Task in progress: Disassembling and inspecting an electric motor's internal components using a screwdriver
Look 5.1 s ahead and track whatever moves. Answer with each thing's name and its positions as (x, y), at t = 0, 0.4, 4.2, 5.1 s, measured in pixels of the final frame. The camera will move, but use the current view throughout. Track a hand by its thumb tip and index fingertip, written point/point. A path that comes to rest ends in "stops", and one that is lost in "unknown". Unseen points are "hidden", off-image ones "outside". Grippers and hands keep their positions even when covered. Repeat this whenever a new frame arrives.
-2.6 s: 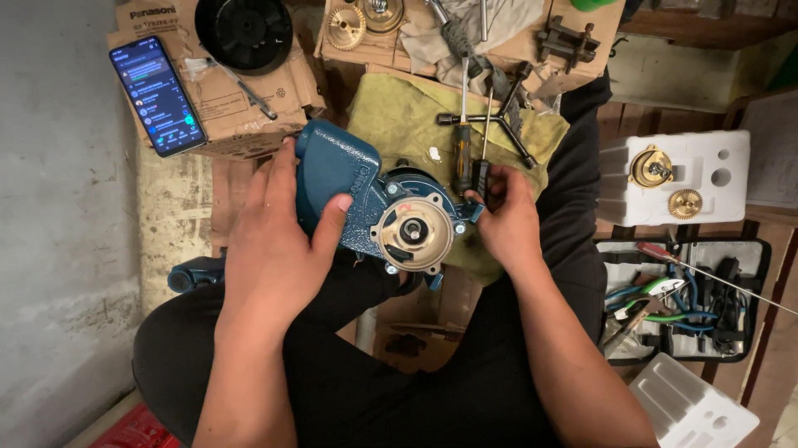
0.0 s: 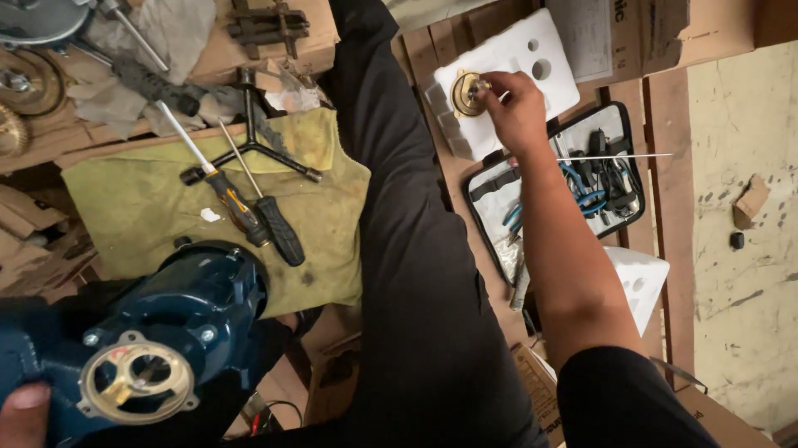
small metal coil spring: (480, 88) (514, 83) hidden hidden
right hand: (481, 92)/(483, 77) (518, 94)/(519, 82) unknown

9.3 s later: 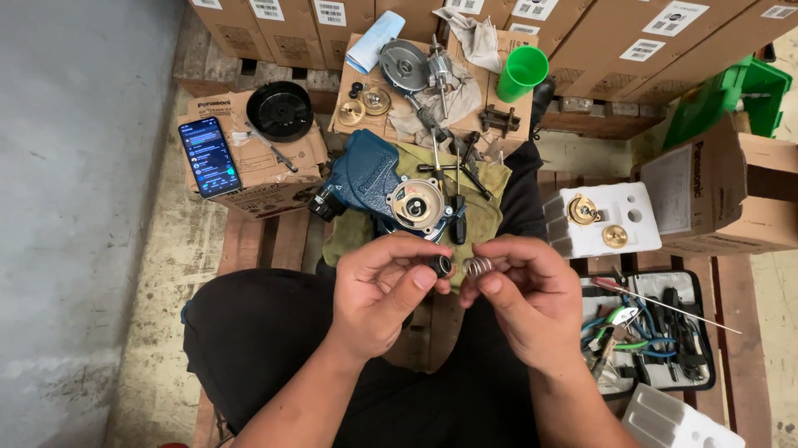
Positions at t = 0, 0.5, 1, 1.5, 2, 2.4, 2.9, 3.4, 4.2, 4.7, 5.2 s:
small metal coil spring: (478, 266) (479, 259) (474, 269) (485, 263) (478, 271) (476, 274) (477, 280) (476, 261) (446, 243) (428, 260) (435, 258)
small black seal ring: (441, 264) (446, 263) (454, 267) (458, 266) (462, 271) (461, 274) (466, 279) (467, 263) (441, 260) (425, 259) (433, 257)
left hand: (431, 272)/(444, 252) (441, 273)/(450, 250) (448, 275)/(456, 254) (451, 280)/(451, 256) (456, 281)/(457, 259) (456, 290)/(455, 262) (461, 290)/(463, 272) (439, 271)/(442, 242) (397, 247)/(402, 218) (384, 277)/(373, 212) (210, 152)/(171, 135)
right hand: (487, 282)/(481, 253) (482, 278)/(490, 254) (471, 284)/(482, 257) (482, 284)/(502, 253) (477, 285)/(482, 256) (472, 287)/(479, 260) (480, 292)/(485, 266) (492, 267)/(499, 243) (483, 242)/(479, 235) (429, 251)/(415, 239) (444, 255)/(434, 251)

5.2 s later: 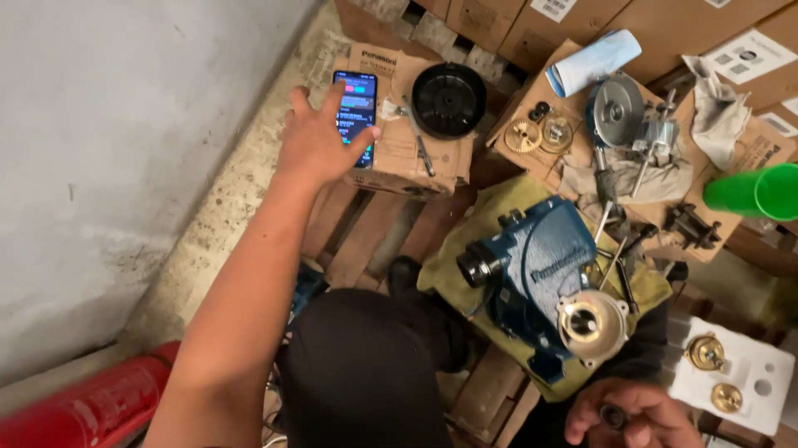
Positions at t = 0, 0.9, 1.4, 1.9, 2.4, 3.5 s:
small metal coil spring: (614, 419) (594, 386) (606, 397) (636, 438) outside outside
small black seal ring: (611, 416) (592, 383) (603, 393) (632, 434) outside outside
smartphone: (354, 118) (357, 107) (359, 110) (354, 121) outside outside
left hand: (378, 126)/(341, 82) (395, 128)/(333, 80) (385, 164)/(331, 87) (389, 210)/(304, 96) outside outside
right hand: (637, 432)/(612, 405) (615, 388)/(593, 372) (627, 405)/(605, 383) (659, 447)/(636, 414) outside outside

